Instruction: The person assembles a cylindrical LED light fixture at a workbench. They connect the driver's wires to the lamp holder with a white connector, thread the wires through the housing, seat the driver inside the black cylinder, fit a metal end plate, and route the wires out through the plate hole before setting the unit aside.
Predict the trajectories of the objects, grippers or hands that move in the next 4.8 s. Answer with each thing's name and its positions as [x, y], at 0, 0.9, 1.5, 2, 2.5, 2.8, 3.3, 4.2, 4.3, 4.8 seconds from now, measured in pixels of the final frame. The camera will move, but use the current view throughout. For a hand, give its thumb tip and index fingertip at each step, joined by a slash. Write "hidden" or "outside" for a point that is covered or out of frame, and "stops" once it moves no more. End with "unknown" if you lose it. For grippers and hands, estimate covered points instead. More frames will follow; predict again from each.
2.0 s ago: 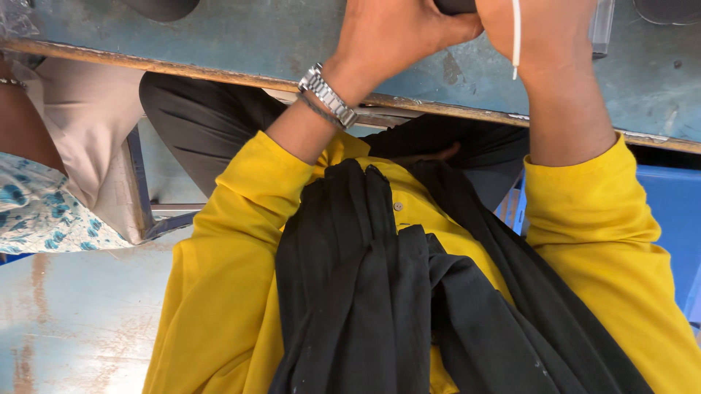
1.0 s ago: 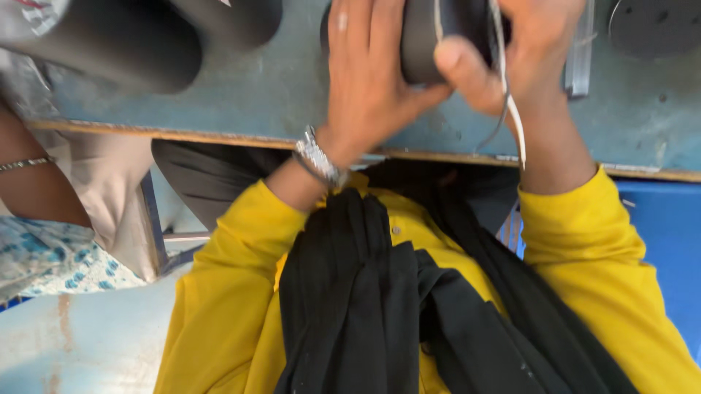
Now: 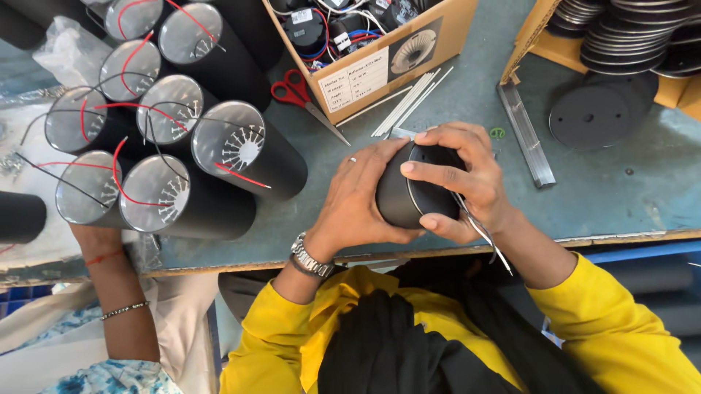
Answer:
black cylindrical light housing: [401, 190] [399, 195] [391, 201] [417, 158] [404, 196] [403, 192] [409, 198] [401, 228] [416, 216] [380, 189]
round black end plate: [436, 182] [433, 187] [438, 192] [455, 151] [439, 189] [440, 192] [470, 191] [467, 242] [483, 230] [423, 169]
left hand: [414, 229]/[402, 139] [413, 233]/[400, 146] [438, 239]/[384, 193] [432, 203]/[412, 112] [435, 222]/[387, 161] [419, 226]/[397, 148] [452, 216]/[405, 180] [400, 266]/[430, 179] [419, 263]/[443, 171] [405, 220]/[359, 134]
right hand: [423, 218]/[411, 165] [411, 234]/[400, 184] [421, 229]/[407, 172] [429, 184]/[426, 131] [420, 228]/[409, 178] [421, 232]/[413, 171] [448, 218]/[446, 152] [454, 278]/[452, 216] [461, 271]/[469, 210] [310, 150]/[281, 96]

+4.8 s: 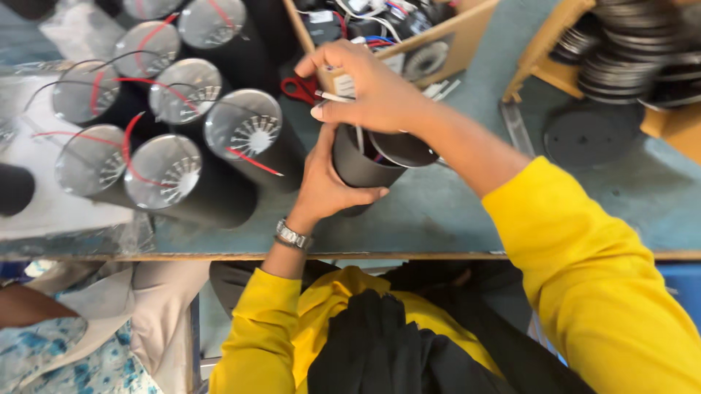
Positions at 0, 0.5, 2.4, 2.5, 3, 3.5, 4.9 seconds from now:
black cylindrical light housing: [364, 162] [364, 172] hidden hidden hidden [393, 220] [377, 276]
round black end plate: [403, 147] [391, 154] hidden hidden hidden [424, 209] [416, 279]
left hand: [383, 192]/[349, 110] [391, 208]/[340, 132] unknown
right hand: [303, 110]/[281, 58] [394, 197]/[362, 130] unknown

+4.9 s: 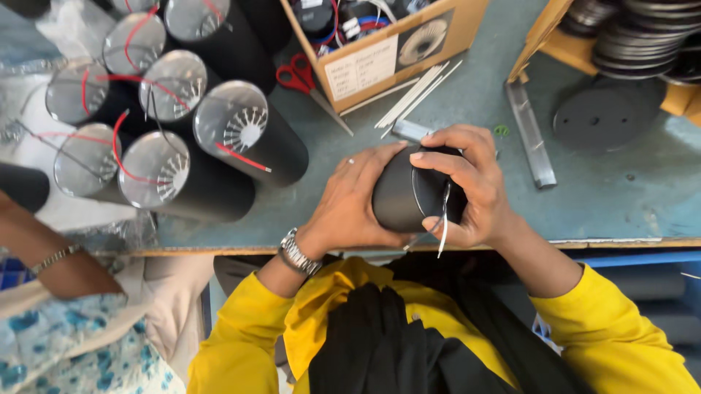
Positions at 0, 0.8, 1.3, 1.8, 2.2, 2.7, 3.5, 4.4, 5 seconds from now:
black cylindrical light housing: [400, 192] [413, 183] [423, 145] [415, 154] [410, 198] [421, 161] [429, 166] [429, 198] [430, 216]
round black end plate: [440, 186] [462, 168] [458, 140] [461, 141] [450, 195] [465, 149] [471, 162] [472, 194] [496, 211]
left hand: [404, 234]/[400, 144] [429, 243]/[393, 176] [426, 187]/[423, 98] [441, 185]/[405, 129] [415, 237]/[401, 151] [434, 196]/[406, 124] [434, 207]/[438, 114] [429, 241]/[429, 145] [455, 235]/[450, 196]
right hand: [421, 222]/[420, 155] [444, 203]/[435, 137] [439, 172]/[443, 114] [445, 169]/[441, 113] [439, 232]/[431, 173] [449, 181]/[445, 125] [450, 187]/[456, 138] [453, 211]/[453, 165] [491, 199]/[488, 171]

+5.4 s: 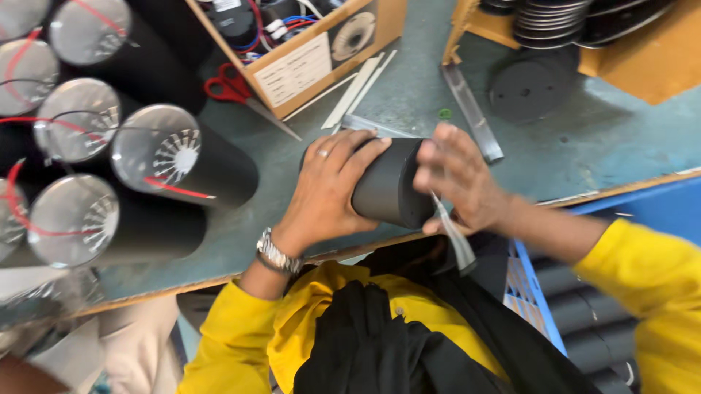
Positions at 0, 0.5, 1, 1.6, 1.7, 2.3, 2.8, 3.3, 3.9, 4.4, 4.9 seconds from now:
black cylindrical light housing: [375, 181] [380, 174] [375, 198] [371, 208] [363, 207] [353, 180] [351, 185] [354, 183] [364, 192] [377, 224] [371, 186]
round black end plate: [418, 184] [409, 169] [430, 195] [418, 205] [397, 204] [381, 169] [379, 174] [386, 173] [398, 186] [439, 222] [424, 176]
long metal bar tool with pins: [472, 113] [472, 113] [472, 113] [472, 113] [471, 127] [488, 120] [408, 139] [398, 164] [409, 185] [444, 236] [481, 191]
left hand: [379, 215]/[386, 141] [384, 219]/[386, 130] [414, 226]/[395, 167] [392, 240]/[369, 181] [381, 241]/[348, 176] [363, 226]/[337, 140] [362, 231]/[333, 141] [368, 227]/[339, 141] [372, 233]/[348, 155] [393, 240]/[403, 211] [392, 225]/[383, 149]
right hand: [423, 222]/[413, 170] [419, 221]/[386, 231] [445, 229]/[406, 208] [447, 221]/[420, 160] [453, 146]/[443, 112] [484, 134]/[469, 120] [423, 172]/[407, 126] [409, 183]/[393, 141] [409, 184]/[417, 121] [454, 207]/[440, 173] [476, 167]/[454, 167]

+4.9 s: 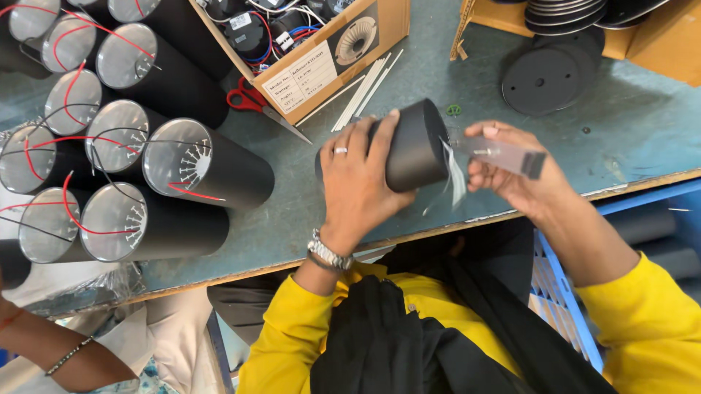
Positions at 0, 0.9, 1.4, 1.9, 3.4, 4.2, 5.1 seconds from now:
black cylindrical light housing: [386, 151] [383, 150] [572, 239] outside hidden hidden hidden
round black end plate: [437, 139] [410, 140] hidden hidden hidden hidden hidden
long metal bar tool with pins: [498, 154] [463, 99] [443, 102] stops
black cylindrical housing with red wire: [206, 164] [206, 164] [206, 164] [206, 164] [206, 164] [273, 156] [316, 200]
left hand: [409, 191]/[395, 113] [392, 197]/[357, 119] [551, 294]/[542, 192] [259, 251]/[303, 221] [358, 253]/[379, 251] [246, 251]/[218, 234] [253, 216]/[254, 226]
right hand: [492, 131]/[471, 133] [486, 106]/[488, 68] [574, 287]/[655, 233] outside [659, 199]/[700, 184] [290, 203]/[283, 173] [349, 99]/[320, 94]

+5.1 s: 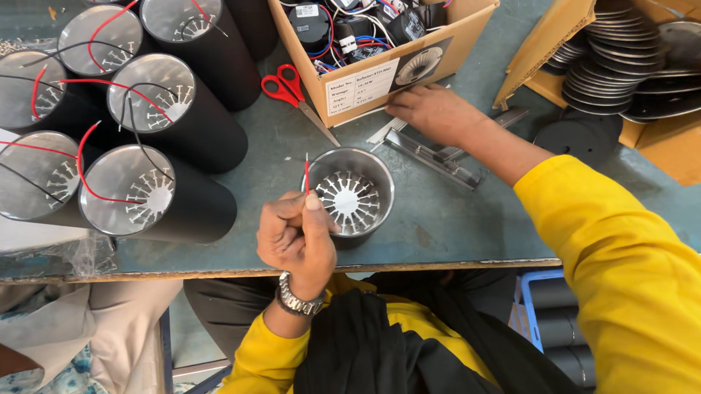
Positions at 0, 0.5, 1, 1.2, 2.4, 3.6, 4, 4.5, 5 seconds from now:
black cylindrical housing with red wire: [346, 197] [364, 226] [367, 223] [371, 214] [374, 210] [375, 217] [364, 229] [372, 226] [389, 236]
thin white wire sleeve: hidden [417, 116] [497, 69] [499, 111] [469, 132] [429, 185] [361, 224] [364, 223] hidden
left hand: [312, 199]/[311, 208] [343, 227]/[337, 231] [365, 220]/[365, 211] [391, 217]/[389, 219] [396, 211]/[392, 210] [342, 238]/[337, 221] [265, 228]/[261, 209] [252, 245]/[247, 236] [364, 237]/[355, 224]
right hand: [400, 113]/[373, 102] [449, 135]/[444, 132] [473, 103]/[475, 92] [465, 146]/[472, 126] [436, 167]/[444, 144] [360, 215]/[359, 211] [344, 230]/[342, 228] [348, 238]/[352, 222] [363, 226]/[373, 213]

